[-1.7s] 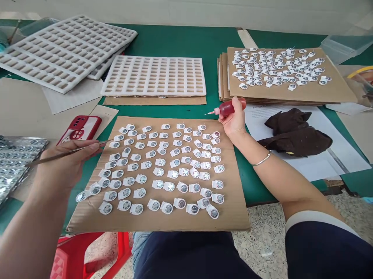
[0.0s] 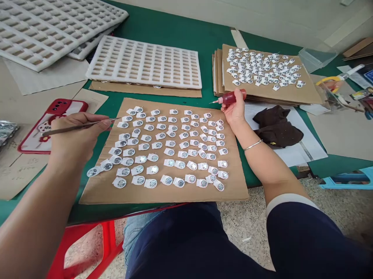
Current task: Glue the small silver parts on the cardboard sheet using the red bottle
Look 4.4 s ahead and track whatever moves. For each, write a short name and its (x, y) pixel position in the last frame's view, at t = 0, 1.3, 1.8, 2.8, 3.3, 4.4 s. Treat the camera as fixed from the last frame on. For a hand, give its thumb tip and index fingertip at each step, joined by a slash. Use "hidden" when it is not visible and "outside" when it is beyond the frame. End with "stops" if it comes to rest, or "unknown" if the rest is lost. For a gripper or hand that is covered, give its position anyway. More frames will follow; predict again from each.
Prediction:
red glue bottle: (230, 98) (206, 75) (200, 84) (196, 90) stops
metal tweezers: (79, 127) (178, 114) (185, 129) (187, 132) stops
left hand: (114, 122)/(110, 117) (186, 112)/(190, 113) (185, 119)/(190, 121) stops
right hand: (238, 88)/(228, 95) (209, 62)/(203, 78) (191, 80)/(196, 87) (185, 91)/(192, 90) stops

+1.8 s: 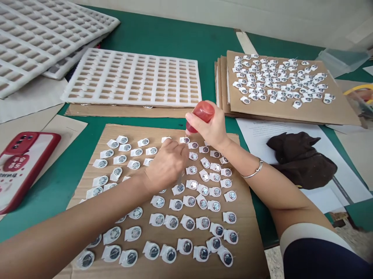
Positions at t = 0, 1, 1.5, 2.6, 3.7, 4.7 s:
red glue bottle: (200, 116) (195, 121) (195, 122) (198, 120) (198, 120) (218, 126)
metal tweezers: (181, 169) (184, 173) (184, 173) (184, 172) (183, 171) (170, 138)
left hand: (181, 157)/(189, 155) (183, 157)/(186, 157) (183, 156)/(186, 157) (183, 157)/(187, 156) (182, 157)/(188, 156) (184, 143)/(183, 144)
right hand: (187, 114)/(196, 118) (181, 124)/(190, 120) (181, 124)/(190, 120) (183, 122)/(193, 119) (185, 121)/(194, 119) (205, 128)/(212, 114)

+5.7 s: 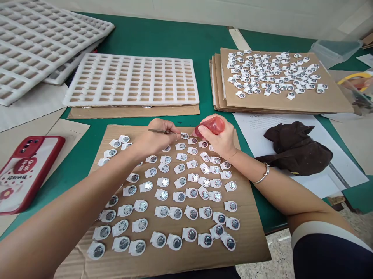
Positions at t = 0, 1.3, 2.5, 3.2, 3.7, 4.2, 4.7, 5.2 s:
red glue bottle: (211, 126) (209, 130) (208, 129) (206, 131) (205, 131) (220, 120) (228, 101) (211, 112)
metal tweezers: (164, 132) (164, 132) (165, 132) (165, 132) (165, 132) (157, 141) (145, 153) (163, 156)
right hand: (200, 128)/(204, 125) (197, 133)/(201, 129) (197, 130)/(200, 128) (194, 134)/(197, 129) (193, 135)/(197, 129) (218, 114)/(214, 115) (237, 88)/(223, 97) (211, 104)/(206, 103)

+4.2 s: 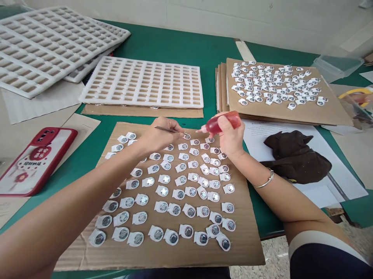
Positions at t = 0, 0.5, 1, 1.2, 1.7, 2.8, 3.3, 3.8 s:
red glue bottle: (221, 123) (230, 106) (214, 115) (213, 116) (207, 121) (195, 131) stops
metal tweezers: (162, 139) (151, 148) (167, 154) (167, 154) (173, 163) (182, 177) stops
right hand: (220, 117)/(216, 118) (239, 95)/(226, 102) (215, 107)/(210, 107) (213, 109)/(209, 107) (196, 121)/(198, 117) (180, 136)/(190, 130) stops

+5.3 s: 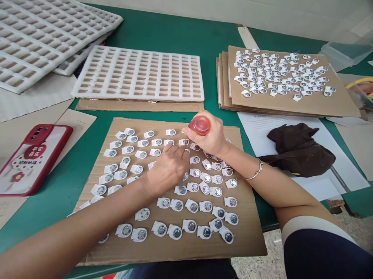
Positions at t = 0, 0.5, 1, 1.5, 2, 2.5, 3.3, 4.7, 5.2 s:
red glue bottle: (199, 126) (214, 128) (214, 134) (212, 134) (211, 137) (210, 138) (209, 128) (208, 130) (207, 132)
metal tweezers: (182, 172) (170, 155) (168, 154) (167, 155) (167, 155) (167, 155) (164, 134) stops
left hand: (181, 159)/(184, 162) (180, 149)/(185, 153) (182, 149)/(184, 152) (181, 149)/(184, 152) (180, 150)/(183, 152) (180, 150)/(183, 152) (179, 142)/(180, 143) stops
right hand: (183, 132)/(194, 125) (201, 131)/(208, 118) (201, 137)/(206, 131) (199, 138)/(204, 131) (197, 141)/(202, 133) (197, 142)/(201, 134) (203, 123)/(206, 127) (199, 129)/(202, 130) (198, 133)/(200, 131)

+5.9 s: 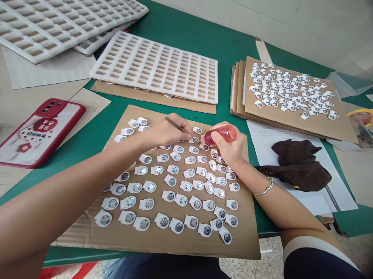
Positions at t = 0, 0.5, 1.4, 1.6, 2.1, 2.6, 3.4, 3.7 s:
red glue bottle: (221, 135) (220, 136) (253, 119) (254, 119) (245, 124) (258, 118) stops
metal tweezers: (178, 128) (179, 128) (174, 123) (160, 136) (176, 144) (203, 111) (210, 123) (206, 118)
left hand: (191, 139)/(191, 139) (192, 139)/(191, 139) (194, 132)/(190, 131) (187, 137)/(185, 137) (193, 145)/(194, 145) (206, 127)/(198, 134) (219, 133)/(216, 135) (215, 127)/(211, 131)
right hand: (212, 133)/(213, 131) (211, 134)/(213, 131) (273, 109)/(253, 112) (278, 110)/(251, 112) (255, 113)/(244, 115) (283, 106)/(258, 113) (286, 111)/(258, 115) (280, 110)/(256, 115)

